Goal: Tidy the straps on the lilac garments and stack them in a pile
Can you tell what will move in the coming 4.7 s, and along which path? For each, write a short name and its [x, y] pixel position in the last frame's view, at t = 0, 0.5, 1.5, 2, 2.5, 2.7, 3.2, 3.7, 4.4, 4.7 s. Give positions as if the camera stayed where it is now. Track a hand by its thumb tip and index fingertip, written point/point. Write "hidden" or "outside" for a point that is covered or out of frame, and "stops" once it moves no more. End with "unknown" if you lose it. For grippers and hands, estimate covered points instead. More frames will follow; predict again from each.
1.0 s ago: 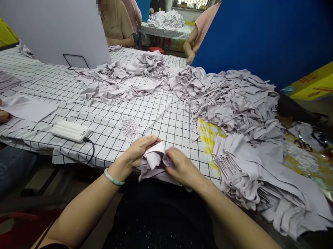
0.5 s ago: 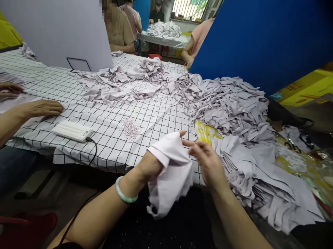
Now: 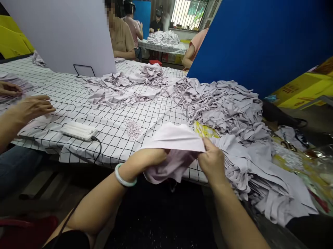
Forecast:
lilac strappy garment: [172, 149] [196, 157] [174, 153] [170, 152] [171, 149] [172, 150] [171, 146] [166, 144] [168, 147] [170, 148]
left hand: [174, 151]/[175, 146] [169, 159]/[168, 156] [145, 147]/[151, 141] [141, 145]/[146, 139] [145, 137]/[148, 132] [146, 142]/[148, 141] [143, 143]/[146, 142] [140, 142]/[143, 141] [147, 132]/[151, 130] [150, 134]/[153, 134]
right hand: [196, 147]/[191, 142] [220, 153]/[221, 149] [201, 155]/[204, 155] [199, 157]/[196, 154] [191, 141]/[198, 139] [192, 140]/[196, 137] [160, 147]/[161, 141] [173, 149]/[171, 144] [192, 141]/[197, 138] [191, 141]/[198, 138]

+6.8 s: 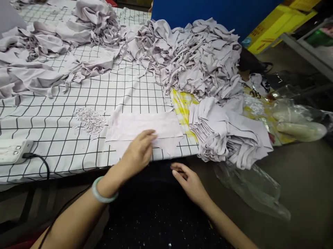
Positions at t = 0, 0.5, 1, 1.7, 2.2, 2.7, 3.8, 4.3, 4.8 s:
lilac strappy garment: [145, 133] [145, 138] [142, 135] [141, 134] [142, 132] [140, 128] [139, 126] [139, 128] [140, 130]
left hand: [150, 144]/[158, 135] [175, 163]/[179, 158] [172, 156]/[175, 153] [159, 147]/[159, 144] [158, 142]/[165, 139] [155, 132]/[159, 135] stops
right hand: [171, 165]/[169, 163] [200, 195]/[189, 185] [179, 122]/[174, 128] [160, 151]/[154, 154] [165, 143]/[164, 150] [160, 132]/[159, 139] [158, 130]/[159, 137] [161, 134]/[159, 138] [160, 134]/[160, 140]

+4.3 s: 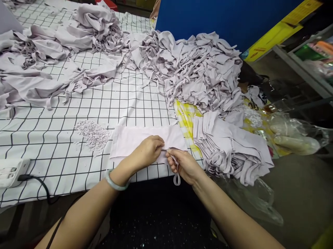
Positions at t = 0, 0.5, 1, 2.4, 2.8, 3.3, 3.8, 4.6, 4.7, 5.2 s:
lilac strappy garment: [147, 145] [148, 147] [149, 146] [139, 165] [142, 163] [144, 160] [145, 159] [149, 148] stops
left hand: [161, 148]/[167, 151] [162, 148]/[166, 151] [169, 151]/[172, 136] [129, 189]/[133, 188] [117, 180]/[123, 175] [123, 188]/[125, 181] [130, 183]/[132, 180] [132, 151]/[137, 153] stops
right hand: [168, 151]/[167, 155] [168, 152]/[167, 158] [194, 187]/[189, 175] [137, 176]/[132, 169] [119, 185]/[121, 193] [123, 191]/[128, 200] [131, 187]/[133, 193] [137, 153]/[136, 157] stops

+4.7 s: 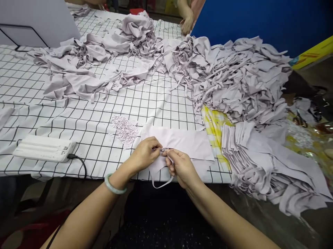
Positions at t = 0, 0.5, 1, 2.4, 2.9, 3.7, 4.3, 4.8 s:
lilac strappy garment: [176, 148] [176, 148] [176, 150] outside outside [273, 156] [319, 166] [314, 167]
left hand: [159, 148]/[162, 152] [159, 149]/[161, 153] [160, 152]/[164, 151] [196, 151]/[191, 146] [296, 131]/[276, 127] [261, 145]/[261, 132] [283, 152]/[278, 139] [278, 153]/[271, 138]
right hand: [166, 151]/[163, 155] [165, 151]/[162, 155] [170, 167]/[165, 178] outside outside [292, 155]/[291, 146] [304, 195]/[294, 193] outside

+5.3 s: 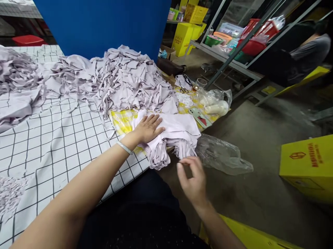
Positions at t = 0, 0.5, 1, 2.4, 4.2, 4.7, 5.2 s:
lilac strappy garment: hidden hidden [102, 107] [68, 211] [78, 188] [89, 195] [93, 174]
left hand: [165, 129]/[162, 120] [151, 125]/[151, 114] [57, 143]/[69, 139] outside [99, 228]/[108, 206] unknown
right hand: [180, 164]/[183, 163] [156, 153]/[160, 145] [91, 99]/[95, 99] [84, 173]/[87, 175] [65, 219]/[73, 200] [117, 187]/[118, 162] [111, 168]/[116, 160]

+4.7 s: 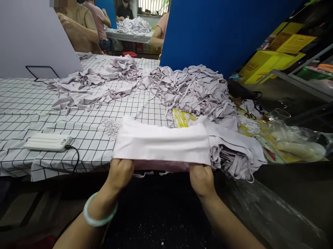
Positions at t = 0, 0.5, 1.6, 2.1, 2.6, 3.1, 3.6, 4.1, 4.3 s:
lilac strappy garment: [161, 145] [156, 139] [155, 144] [152, 142] [154, 141] [150, 139] [154, 139] stops
right hand: [186, 148]/[187, 135] [167, 142]/[169, 140] [173, 129]/[176, 131] [174, 167]/[173, 166] [207, 173]/[198, 172] [179, 139]/[177, 148] [173, 150]/[171, 156] [174, 157]/[174, 162] [173, 144]/[174, 150]

